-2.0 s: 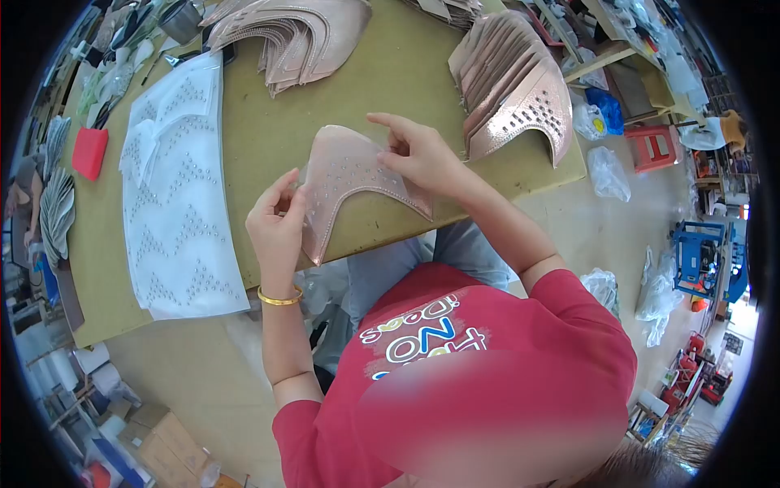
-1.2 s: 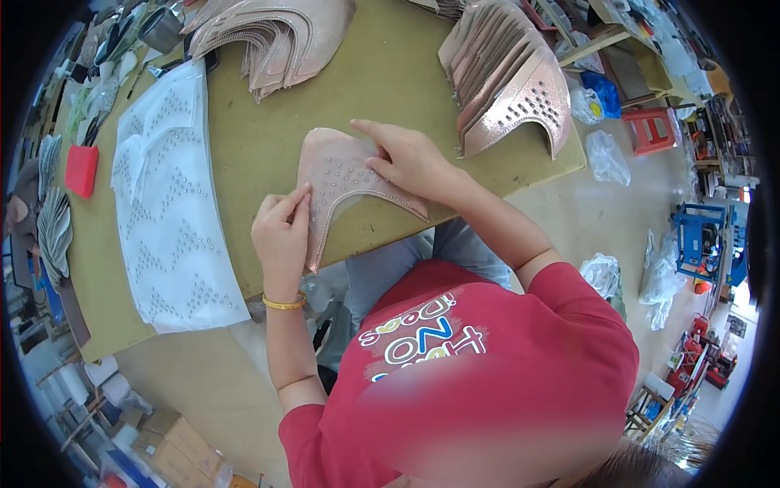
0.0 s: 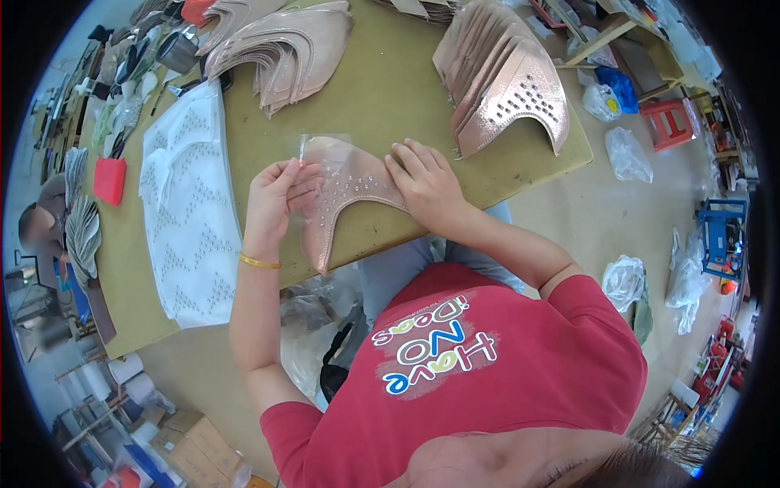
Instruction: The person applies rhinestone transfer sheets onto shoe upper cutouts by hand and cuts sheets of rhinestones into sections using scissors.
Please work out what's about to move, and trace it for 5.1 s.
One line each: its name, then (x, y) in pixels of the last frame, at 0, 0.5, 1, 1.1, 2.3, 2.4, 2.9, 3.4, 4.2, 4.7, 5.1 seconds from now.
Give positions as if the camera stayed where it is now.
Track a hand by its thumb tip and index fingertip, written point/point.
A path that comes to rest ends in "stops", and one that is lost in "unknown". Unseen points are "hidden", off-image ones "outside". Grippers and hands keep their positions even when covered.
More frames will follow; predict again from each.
rose-gold shoe upper cutout: (345, 181) (349, 182) (387, 173) (500, 126) (529, 105) stops
clear rhinestone transfer film: (327, 171) (274, 294) (313, 292) (317, 292) hidden hidden hidden hidden hidden hidden hidden
rose-gold shoe upper cutout: (312, 32) (312, 32) (312, 32) (312, 32) (310, 27) (311, 28) (300, 42) (285, 110) (325, 200) (353, 225) (338, 234)
left hand: (295, 161)/(303, 165) (251, 296)/(260, 300) (291, 293)/(295, 281) (308, 297)/(304, 287) (324, 72)/(305, 59) (322, 77)/(305, 61) (299, 98)/(286, 81) (289, 182)/(279, 170) (368, 244)/(344, 225) (373, 288)/(349, 274) (344, 281)/(343, 265)

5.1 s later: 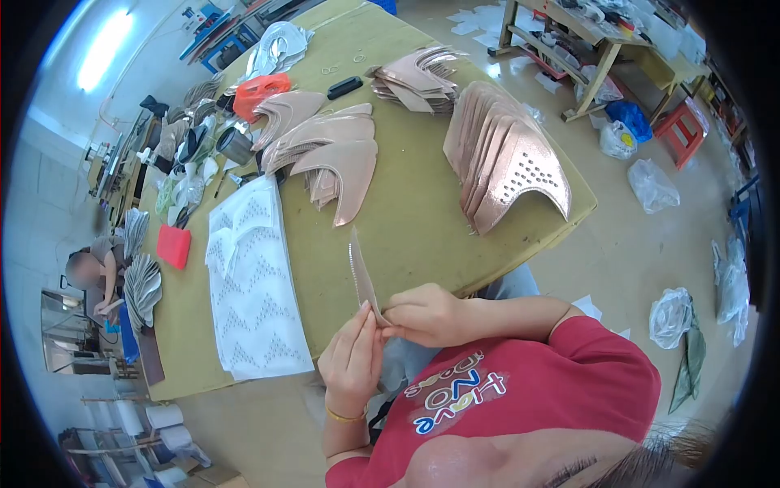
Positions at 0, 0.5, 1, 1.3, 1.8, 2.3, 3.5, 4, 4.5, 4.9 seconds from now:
rose-gold shoe upper cutout: (367, 293) (365, 269) (333, 286) (331, 295) (325, 306) (341, 285) stops
clear rhinestone transfer film: hidden hidden (238, 229) (238, 229) (238, 229) (238, 229) (244, 231) (267, 266) (276, 258) (272, 335)
white backing paper piece: hidden hidden hidden hidden hidden hidden (257, 226) (280, 254) (290, 244) (321, 283)
clear rhinestone transfer film: hidden hidden hidden hidden hidden hidden hidden (269, 270) (269, 297) (269, 299)
white backing paper piece: hidden hidden hidden hidden hidden hidden hidden (269, 270) (269, 297) (269, 299)
left hand: (372, 327)/(370, 314) (382, 319)/(369, 306) (368, 317)/(360, 306) (364, 314)/(358, 299) (353, 312)/(350, 304) (354, 423)/(348, 422) (254, 246)/(252, 231) (277, 286)/(280, 271) (271, 322)/(275, 308) (283, 298)/(282, 290)
right hand: (389, 335)/(396, 323) (392, 325)/(383, 311) (384, 322)/(378, 309) (377, 314)/(377, 307) (375, 314)/(369, 307) (359, 231)/(363, 238) (329, 229)/(331, 238) (290, 241)/(296, 250) (296, 237)/(294, 239) (323, 290)/(298, 285)

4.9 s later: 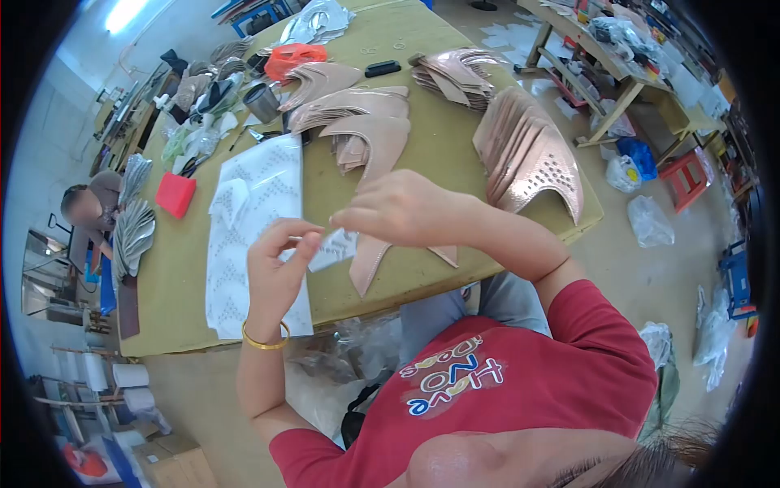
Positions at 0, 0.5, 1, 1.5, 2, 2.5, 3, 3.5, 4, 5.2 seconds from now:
rose-gold shoe upper cutout: (378, 244) (378, 244) (378, 244) (378, 244) (378, 244) (378, 244) (378, 244) (378, 244) (378, 244) (547, 174)
clear rhinestone transfer film: (331, 248) (407, 291) (393, 227) (387, 215) (389, 213) (393, 215) (418, 220) (427, 221) (397, 211) (341, 349)
white backing paper piece: (331, 248) (394, 303) (377, 333) stops
left hand: (316, 237)/(315, 229) (365, 273)/(368, 280) (387, 282)/(383, 252) (358, 244)/(357, 237) (362, 236)/(353, 219) (367, 236)/(366, 229) (422, 248)/(419, 210) (420, 256)/(422, 237) (366, 212)/(371, 219) (335, 368)/(339, 365)
right hand: (366, 231)/(342, 221) (416, 257)/(403, 250) (405, 207)/(392, 197) (415, 205)/(415, 197) (414, 206)/(410, 190) (414, 214)/(413, 198) (439, 239)/(437, 225) (450, 255)/(454, 223) (449, 253)/(453, 224) (554, 195)/(575, 152)

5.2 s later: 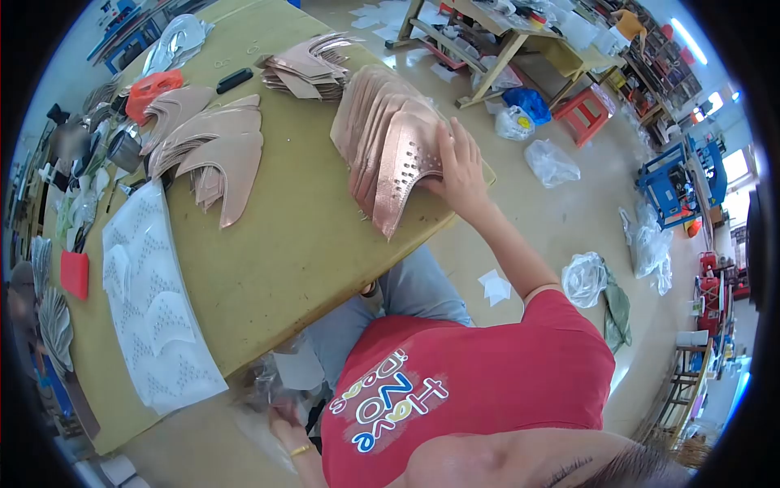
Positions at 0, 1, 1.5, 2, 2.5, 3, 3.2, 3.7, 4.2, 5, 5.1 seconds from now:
rose-gold shoe upper cutout: (233, 156) (233, 156) (223, 175) (245, 255) (283, 245) (257, 318) (273, 268) (272, 239) stops
clear rhinestone transfer film: (168, 320) (168, 320) (168, 320) (168, 320) (168, 320) (168, 320) (168, 320) (180, 321) (197, 301) (286, 327) (286, 317)
white backing paper piece: (168, 320) (168, 320) (168, 320) (168, 320) (168, 320) (168, 320) (168, 320) (180, 321) (197, 301) (291, 327) (287, 332)
left hand: (271, 405)/(274, 401) (200, 299)/(192, 291) (238, 211)/(230, 223) (270, 314)/(254, 312) (304, 289)/(281, 270) (213, 359)/(220, 356) (256, 411)/(256, 406) (173, 307)/(175, 289) (180, 303)/(175, 303) (263, 330)/(243, 332) (269, 347)/(253, 350)
right hand: (431, 173)/(444, 122) (432, 170)/(457, 127) (309, 209)/(303, 194) (293, 240)/(292, 241) (299, 274)/(289, 274) (296, 295)/(289, 291) (261, 220)/(257, 219) (258, 212)/(253, 209) (220, 290)/(214, 272) (279, 316)/(261, 312) (283, 325)/(266, 326)

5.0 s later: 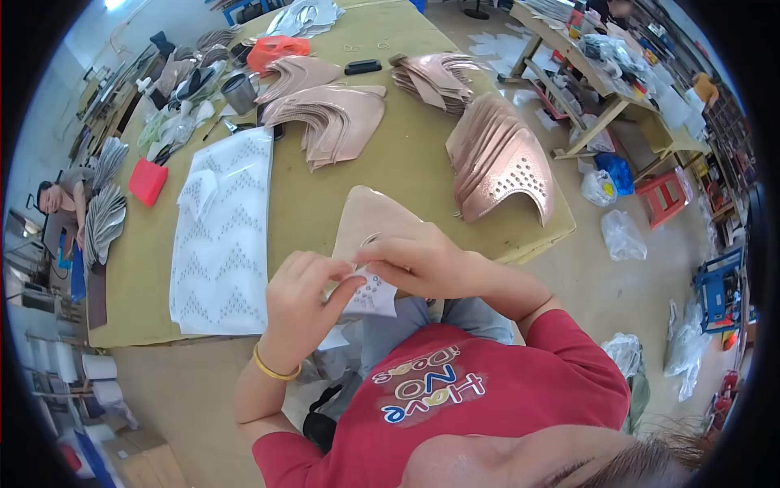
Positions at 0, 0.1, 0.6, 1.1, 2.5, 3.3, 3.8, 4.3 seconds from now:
clear rhinestone transfer film: (368, 290) (372, 282) (391, 224) (368, 214) (375, 220) (377, 223) (371, 221) (313, 232)
white backing paper piece: (368, 294) (362, 297) (325, 335) (335, 333) (335, 333) (335, 333) (335, 333) hidden
left hand: (359, 279)/(341, 273) (359, 296)/(340, 294) (323, 360)/(314, 340) (334, 229)/(337, 224) (339, 230)/(335, 223) (407, 262)/(412, 218) (365, 203)/(366, 210) (292, 232)/(303, 228)
right hand: (378, 272)/(366, 262) (380, 281)/(367, 274) (406, 201)/(402, 189) (397, 195)/(397, 181) (406, 208)/(403, 188) (418, 229)/(419, 224) stops

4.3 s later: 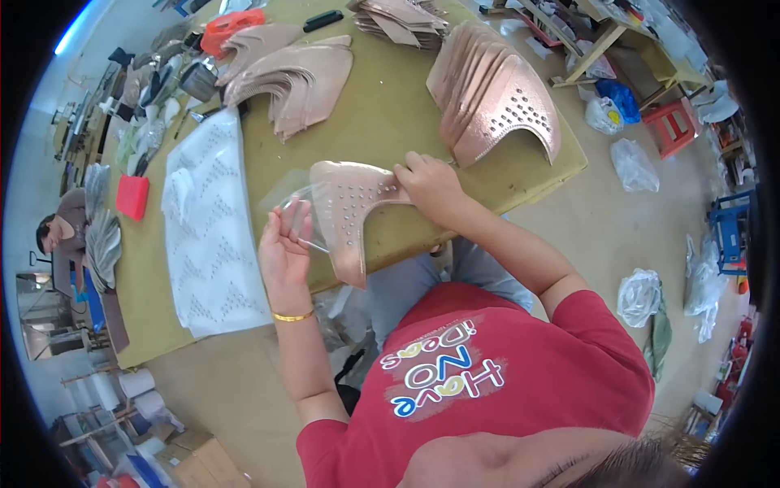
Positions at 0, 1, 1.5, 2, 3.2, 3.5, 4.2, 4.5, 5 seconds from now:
rose-gold shoe upper cutout: (350, 192) (355, 214) (525, 107) (498, 125) (531, 118) (442, 71) (102, 260) (113, 267) (122, 278)
clear rhinestone transfer film: (296, 207) (326, 296) hidden hidden hidden hidden hidden hidden hidden
stack of rhinestone-studded shoe uppers: (490, 90) (490, 90) (490, 90) (494, 97) (501, 85) (375, 83) (111, 294) (124, 296) (130, 298)
left hand: (270, 216)/(280, 208) (322, 289)/(321, 283) (349, 315)/(365, 305) (418, 47)/(419, 61) (437, 39)/(460, 36) (268, 90)/(291, 59) (113, 338)/(110, 315) (128, 335)/(131, 324) (132, 317)/(128, 316)
right hand: (407, 183)/(407, 179) (391, 221)/(371, 179) (545, 143)/(570, 108) (518, 131)/(506, 117) (542, 130)/(521, 107) (455, 96)/(419, 78) (102, 263)/(109, 272) (114, 271)/(121, 276) (149, 287)/(152, 286)

